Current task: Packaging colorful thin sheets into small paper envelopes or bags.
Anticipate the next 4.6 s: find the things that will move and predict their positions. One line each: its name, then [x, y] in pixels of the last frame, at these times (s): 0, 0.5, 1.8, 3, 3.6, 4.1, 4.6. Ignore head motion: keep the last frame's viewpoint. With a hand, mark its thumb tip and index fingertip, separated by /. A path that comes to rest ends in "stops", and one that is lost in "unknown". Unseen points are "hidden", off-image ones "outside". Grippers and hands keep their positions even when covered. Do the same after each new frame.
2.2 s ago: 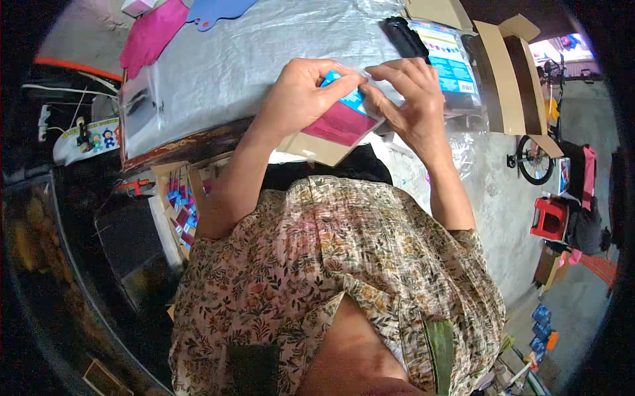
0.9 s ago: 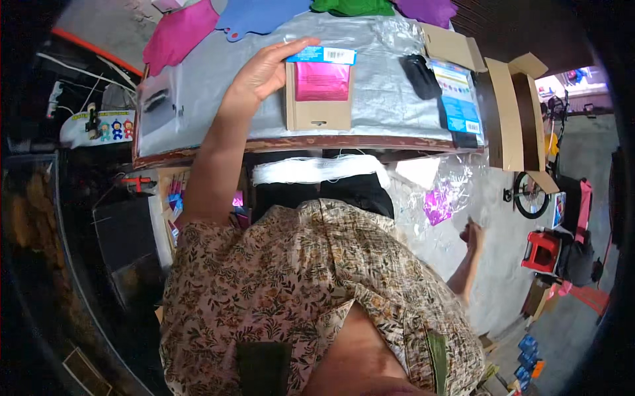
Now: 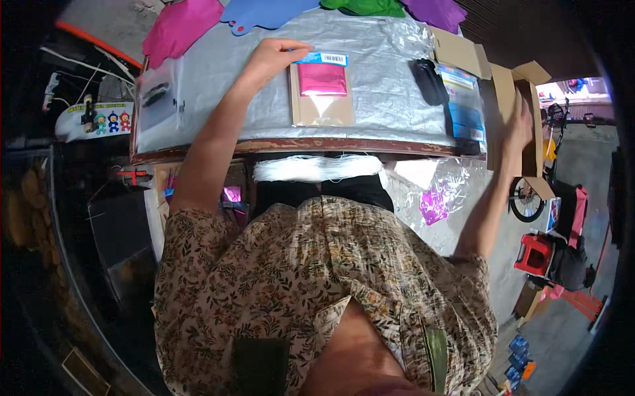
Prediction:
clear packet with pink foil and brown card: [321, 89] [325, 95] [320, 89] [319, 89] [306, 85] [330, 85] [341, 98]
left hand: [307, 52]/[309, 49] [308, 64]/[311, 55] [321, 74]/[325, 50] [318, 70]/[319, 49] [287, 52]/[278, 39] [308, 58]/[291, 49] [304, 54]/[302, 45]
right hand: [510, 105]/[520, 90] [345, 67]/[344, 58] [363, 131]/[344, 109] [405, 205]/[406, 204] [462, 156]/[463, 149] [434, 190]/[439, 179] [378, 103]/[369, 96]

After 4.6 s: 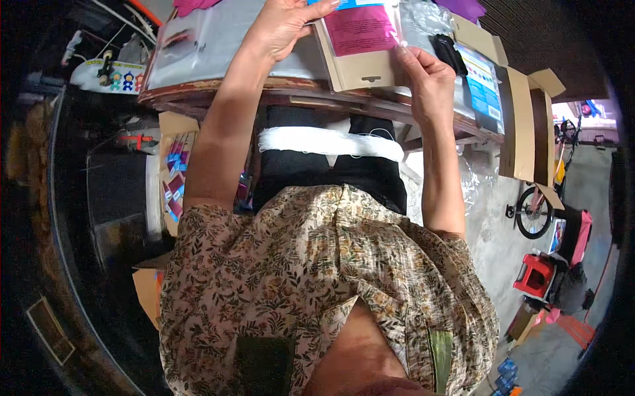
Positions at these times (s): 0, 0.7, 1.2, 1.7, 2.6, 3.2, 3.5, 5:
clear packet with pink foil and brown card: [362, 42] [281, 88] [222, 185] hidden hidden hidden hidden hidden
pink foil balloon sheet: [195, 5] [195, 5] [195, 5] [195, 5] [195, 5] outside outside outside
left hand: [330, 2]/outside [240, 77]/[250, 70] [221, 196]/[221, 183] [240, 185]/[246, 179] [202, 60]/[203, 63] [223, 5]/[218, 0] [223, 3]/[219, 4] outside
right hand: [398, 51]/[390, 48] [322, 68]/[313, 68] [291, 238]/[276, 212] [325, 345]/[328, 332] [367, 12]/[360, 21] [296, 23]/[292, 22] [243, 2]/outside [222, 7]/outside

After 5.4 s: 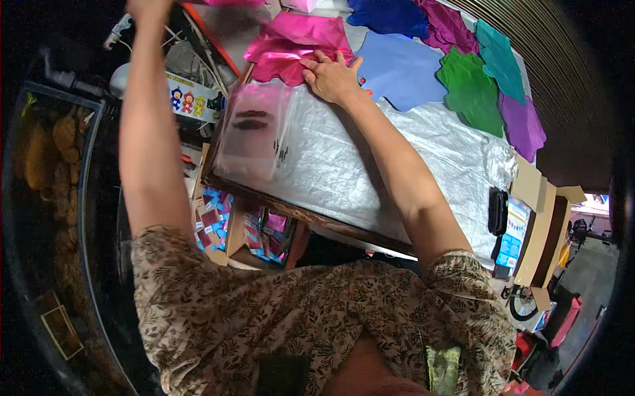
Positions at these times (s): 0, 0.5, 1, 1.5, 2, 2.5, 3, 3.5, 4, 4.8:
pink foil balloon sheet: [226, 3] [321, 65] [423, 173] [423, 184] stops
light blue foil balloon sheet: [402, 69] [402, 69] [402, 69] [402, 69] [402, 69] [407, 65] [408, 64] [328, 6] [371, 68] [415, 165]
left hand: outside [339, 41]/[337, 32] [359, 161]/[350, 134] [292, 120]/[250, 97] [389, 111]/[386, 92] [395, 83]/[382, 78] [404, 73]/[400, 70] outside [422, 45]/[427, 37] [359, 179]/[372, 154]
right hand: [304, 73]/[305, 60] [392, 41]/[388, 28] [425, 202]/[426, 176] [427, 214]/[428, 188] [427, 217]/[429, 191] [438, 156]/[436, 130] [414, 105]/[406, 87] [390, 87]/[397, 73] [423, 61]/[422, 52] [446, 193]/[447, 172]

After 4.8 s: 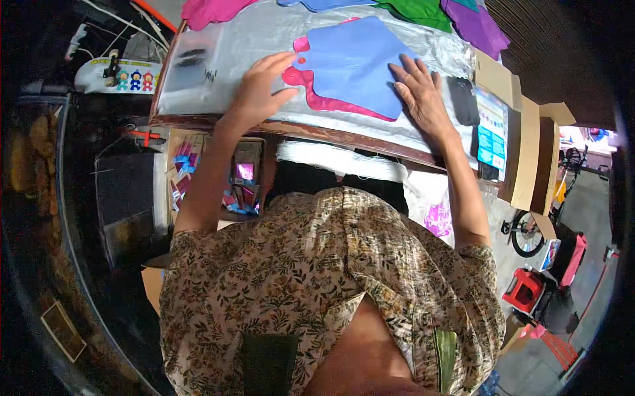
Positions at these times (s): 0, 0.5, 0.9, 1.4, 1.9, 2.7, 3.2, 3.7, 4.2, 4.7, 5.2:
light blue foil balloon sheet: [354, 66] [343, 74] [347, 82] stops
green foil balloon sheet: [417, 11] [417, 11] [417, 11] outside outside outside outside [402, 14] [363, 67] [354, 66] [364, 85]
left hand: [292, 83]/[298, 56] [289, 84]/[299, 61] [374, 26]/[375, 21] [402, 15]/[394, 10] [400, 3]/[392, 3] outside outside unknown
right hand: [396, 88]/[392, 69] [387, 95]/[384, 73] [397, 96]/[397, 68] [450, 75]/[449, 52] [426, 29]/[418, 19] [415, 19]/[410, 16] [395, 8]/outside [395, 4]/outside [421, 48]/[411, 54] [405, 63]/[407, 62] [441, 74]/[444, 68]

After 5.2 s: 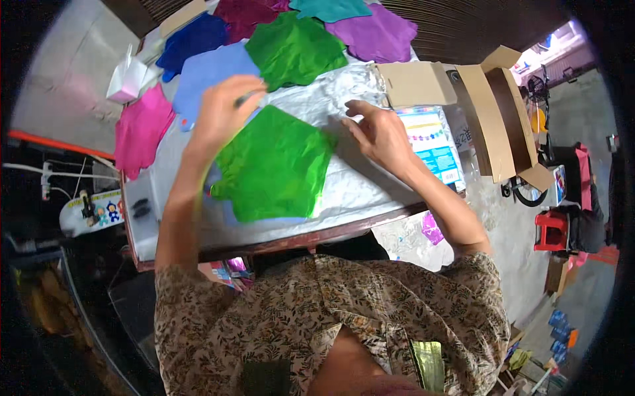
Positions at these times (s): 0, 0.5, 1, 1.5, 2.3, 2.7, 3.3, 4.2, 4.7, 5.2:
pink foil balloon sheet: [232, 130] [232, 130] [232, 130] [232, 130] [232, 130] [232, 130] [232, 130] [232, 130] [232, 130] [221, 154]
light blue foil balloon sheet: [226, 210] [226, 210] [226, 210] [226, 210] [226, 210] [226, 210] [226, 210] [230, 200] [233, 199] [228, 207]
purple foil balloon sheet: [375, 35] [375, 35] [380, 28] [376, 26] [378, 16] [343, 65] [286, 158] [309, 131] [306, 134] [297, 140]
left hand: [260, 99]/[259, 89] [380, 60]/[379, 54] [372, 45]/[363, 46] [370, 36]/[366, 37] outside [219, 4]/outside [264, 195]/[272, 197] [225, 176]/[214, 171] [225, 172]/[213, 166] [222, 175]/[211, 166]
right hand: [348, 123]/[351, 112] [426, 109]/[420, 98] [416, 58]/[403, 46] [393, 53]/[386, 49] [365, 49]/[367, 33] [369, 37]/[371, 29] [321, 140]/[328, 142] [353, 133]/[354, 134] [348, 134]/[350, 135] [337, 139]/[340, 141]

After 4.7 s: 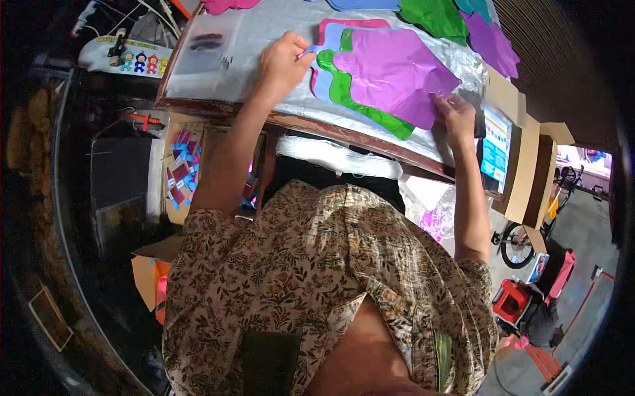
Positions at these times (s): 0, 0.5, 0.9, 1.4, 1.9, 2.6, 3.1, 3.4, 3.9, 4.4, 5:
pink foil balloon sheet: [342, 24] [315, 41] [317, 33] [310, 41] stops
light blue foil balloon sheet: [325, 77] [319, 46] stops
purple foil balloon sheet: [395, 75] [389, 74] [389, 80] [380, 82] [377, 97] stops
dark blue foil balloon sheet: outside outside outside outside outside outside outside outside outside outside [409, 63]
left hand: [313, 57]/[303, 46] [305, 59]/[297, 47] [306, 56]/[300, 46] [322, 4]/outside outside outside outside outside unknown
right hand: [435, 96]/[435, 99] [431, 93]/[431, 96] [431, 104]/[432, 110] [390, 116]/[400, 84] [390, 24]/[393, 3] [378, 17]/outside outside outside outside outside [451, 66]/[443, 66]

